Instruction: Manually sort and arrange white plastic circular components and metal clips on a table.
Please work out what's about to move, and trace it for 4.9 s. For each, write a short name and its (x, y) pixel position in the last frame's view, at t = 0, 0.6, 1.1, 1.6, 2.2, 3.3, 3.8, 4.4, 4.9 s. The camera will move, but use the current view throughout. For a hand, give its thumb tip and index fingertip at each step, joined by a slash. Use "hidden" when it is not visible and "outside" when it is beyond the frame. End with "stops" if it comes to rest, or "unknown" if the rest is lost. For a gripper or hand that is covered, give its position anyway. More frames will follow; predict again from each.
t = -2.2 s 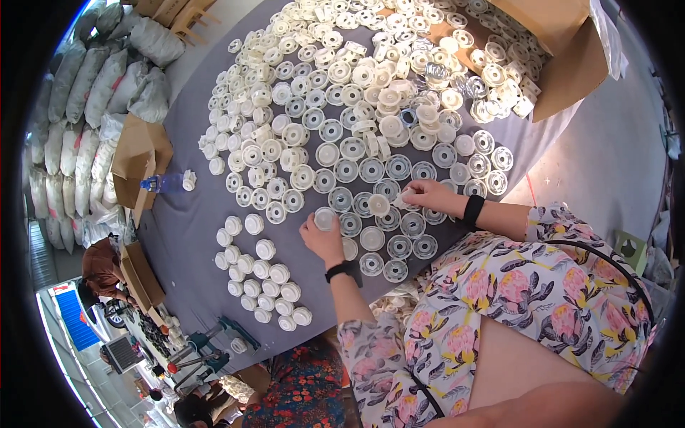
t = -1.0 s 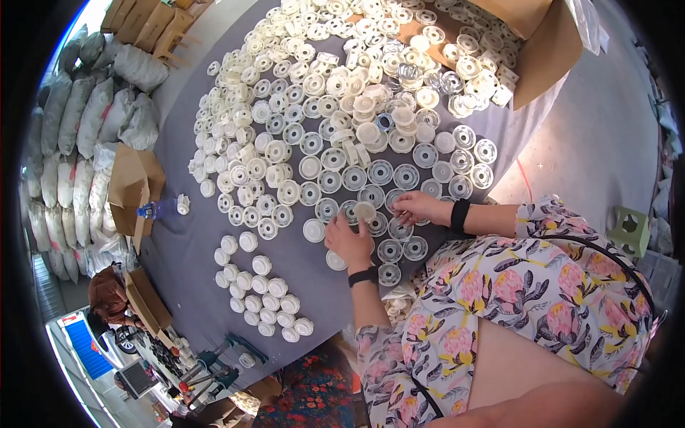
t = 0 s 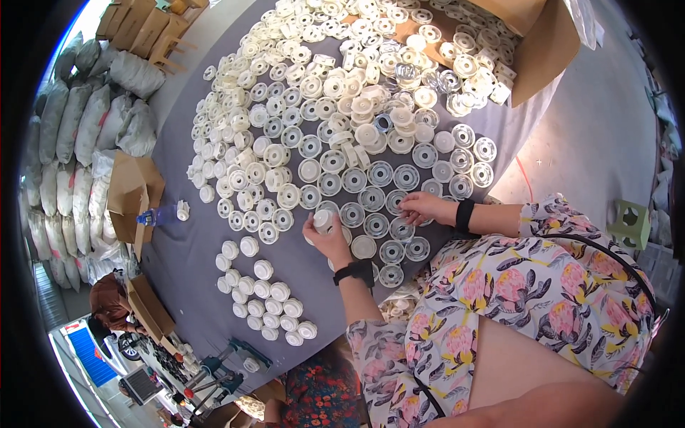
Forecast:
white round plastic cap: (324, 220) (324, 206) stops
white round plastic cap: hidden (370, 133) (368, 136) (411, 148) (370, 214) (370, 201) hidden hidden hidden
white slotted plastic wheel: hidden hidden hidden hidden hidden (340, 153) (348, 162) (421, 181) (436, 162)
left hand: (336, 215)/(311, 213) (333, 216)/(323, 205) (390, 156)/(380, 138) (414, 155)/(406, 142) (380, 215)/(361, 210) (380, 205)/(365, 191) (364, 169)/(349, 166) (397, 170)/(383, 162) (356, 151)/(349, 148)
right hand: (400, 205)/(400, 210) (407, 197)/(408, 203) (422, 187)/(421, 194) (438, 163)/(428, 166) (400, 195)/(395, 199) (410, 187)/(404, 194) (427, 178)/(422, 184) (419, 164)/(410, 171) (440, 138)/(429, 148)

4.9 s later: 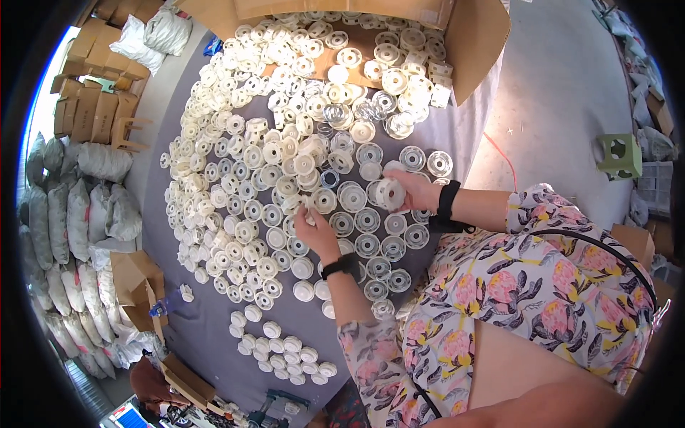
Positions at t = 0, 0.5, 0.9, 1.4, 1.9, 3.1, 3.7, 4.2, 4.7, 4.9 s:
white slotted plastic wheel: (390, 194) (394, 237) (391, 222) (401, 212) (399, 228) (414, 209) (474, 156) (475, 159) (462, 159) (462, 161)
bunch of metal springs: (330, 178) (330, 178) (330, 178) (324, 186) (364, 220) (387, 202) (458, 135) (454, 156) (436, 149) (436, 156)
left hand: (312, 209)/(305, 206) (387, 248)/(369, 230) (349, 230)/(330, 226) (330, 192)/(323, 189) (364, 229)/(364, 227) (358, 217)/(358, 213) (441, 156)/(437, 148) (454, 176)/(436, 163) (425, 182)/(419, 181) (436, 181)/(423, 176)
right hand: (386, 168)/(380, 180) (375, 230)/(377, 232) (376, 204)/(377, 216) (391, 192)/(391, 201) (368, 215)/(362, 208) (389, 193)/(386, 202) (461, 133)/(454, 142) (446, 148)/(444, 161) (431, 148)/(423, 153) (430, 160)/(422, 166)

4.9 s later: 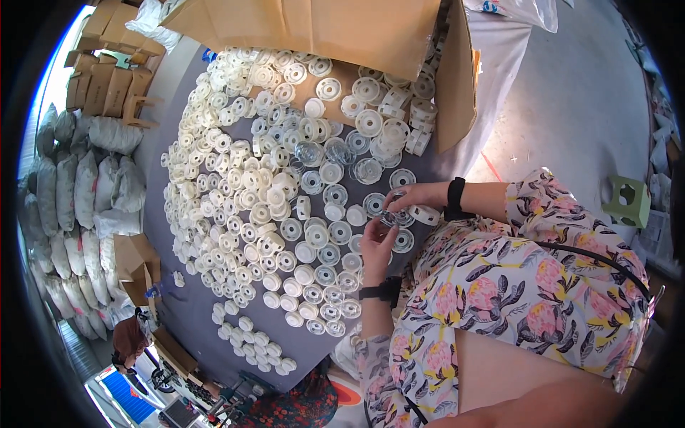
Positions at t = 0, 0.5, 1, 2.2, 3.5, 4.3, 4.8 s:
white slotted plastic wheel: (424, 214) hidden hidden (414, 242) (409, 249) (405, 260) (400, 267)
bunch of metal springs: (392, 211) (420, 199) (437, 191) (388, 223) (386, 240) (381, 250) (375, 258)
left hand: (395, 227)/(385, 219) (379, 207)/(392, 209) (388, 198)/(371, 189) (365, 263)/(341, 257) (362, 268)/(349, 265) (326, 324)/(326, 321) (337, 324)/(327, 325)
right hand: (390, 209)/(386, 210) (420, 215)/(408, 196) (434, 204)/(431, 190) (384, 243)/(383, 234) (378, 245)/(380, 248) (375, 260)/(378, 259) (369, 266)/(372, 267)

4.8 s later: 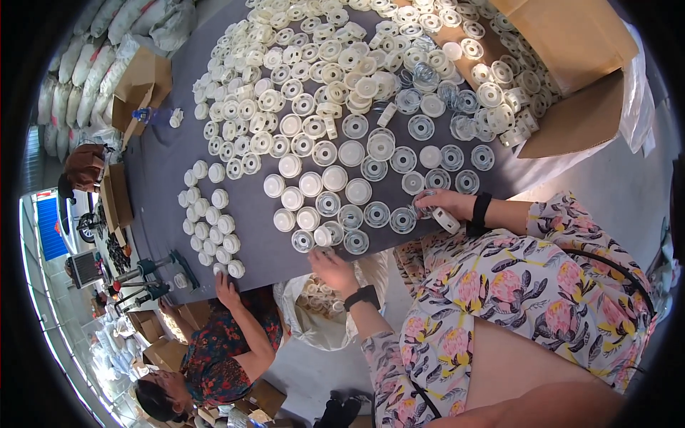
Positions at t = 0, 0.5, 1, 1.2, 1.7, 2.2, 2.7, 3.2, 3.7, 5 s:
white slotted plastic wheel: (445, 220) (434, 223) (436, 221) (437, 220) (455, 214) (456, 196) (479, 181) (472, 194) (441, 211) (447, 205)
bunch of metal springs: (422, 201) (408, 207) (412, 202) (415, 201) (434, 193) (441, 176) (471, 158) (455, 172) (416, 195) (425, 187)
white round plastic cap: (380, 146) (380, 146) (380, 146) (380, 146) (380, 146) (394, 184) (418, 201) stops
white round plastic cap: (432, 105) (432, 105) (432, 105) (432, 105) (432, 105) (432, 105) (434, 104) (379, 165) (305, 257) (332, 250)
left hand: (330, 253)/(317, 248) (356, 243)/(339, 232) (338, 244)/(319, 232) (345, 237)/(327, 228) (391, 172)/(382, 157) (410, 166)/(403, 159) (436, 122)/(433, 113) (367, 172)/(367, 167) (298, 262)/(298, 257) (339, 242)/(323, 244)
right hand: (418, 203)/(416, 206) (404, 207)/(402, 209) (408, 203)/(405, 205) (410, 201)/(408, 204) (433, 189)/(428, 194) (444, 166)/(435, 169) (475, 145)/(468, 154) (461, 162)/(452, 168) (419, 183)/(413, 186) (428, 176)/(420, 182)

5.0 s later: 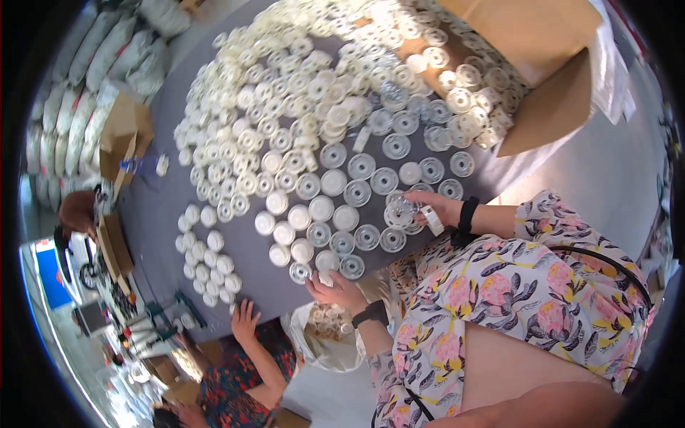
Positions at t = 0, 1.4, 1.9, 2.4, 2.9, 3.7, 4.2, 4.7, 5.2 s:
white slotted plastic wheel: (431, 219) (474, 207) (470, 205) (473, 206) (456, 211) (415, 233) (441, 216) (481, 207) (481, 203)
bunch of metal springs: (407, 205) (459, 188) (453, 187) (457, 187) (434, 193) (387, 223) (418, 202) (466, 184) (469, 179)
white round plastic cap: hidden (441, 128) (434, 132) (441, 127) (411, 146) (294, 274) (303, 258) (317, 235) (317, 235)
white round plastic cap: hidden hidden hidden hidden hidden hidden hidden (455, 134) (415, 164)
left hand: (332, 269)/(317, 272) (433, 150)/(421, 132) (414, 142)/(404, 144) (431, 145)/(423, 129) (402, 156)/(393, 153) (294, 276)/(289, 275) (325, 240)/(311, 231) (460, 143)/(452, 115) (421, 165)/(412, 145)
right hand: (408, 195)/(401, 200) (462, 175)/(453, 184) (457, 173)/(447, 182) (460, 175)/(451, 183) (438, 181)/(431, 191) (386, 210)/(389, 219) (421, 188)/(415, 194) (472, 176)/(466, 180) (473, 170)/(469, 180)

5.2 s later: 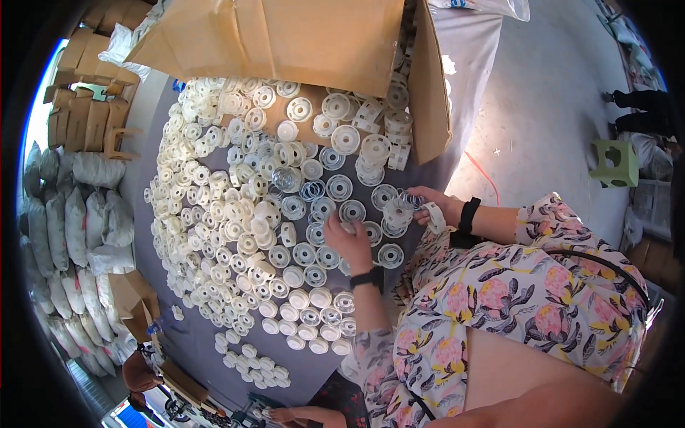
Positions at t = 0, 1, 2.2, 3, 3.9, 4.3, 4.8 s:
white slotted plastic wheel: (435, 217) (427, 214) (400, 244) (410, 248) (394, 233) hidden hidden
bunch of metal springs: (410, 200) (404, 199) (370, 230) (390, 237) (365, 211) (332, 181) (331, 168)
white round plastic cap: (397, 213) (397, 213) (365, 240) (351, 291) (356, 291) (356, 287) (358, 280)
white round plastic cap: (348, 224) (366, 229) hidden (364, 245) stops
left hand: (356, 218)/(335, 207) (375, 231)/(361, 220) (344, 249)/(339, 243) (353, 304)/(335, 310) (351, 305)/(337, 311) (354, 302)/(341, 308) (354, 300)/(339, 303)
right hand: (408, 189)/(411, 201) (403, 188)/(401, 197) (364, 235)/(359, 236) (377, 242)/(377, 243) (358, 221)/(359, 217) (335, 197)/(327, 178) (333, 192)/(324, 180)

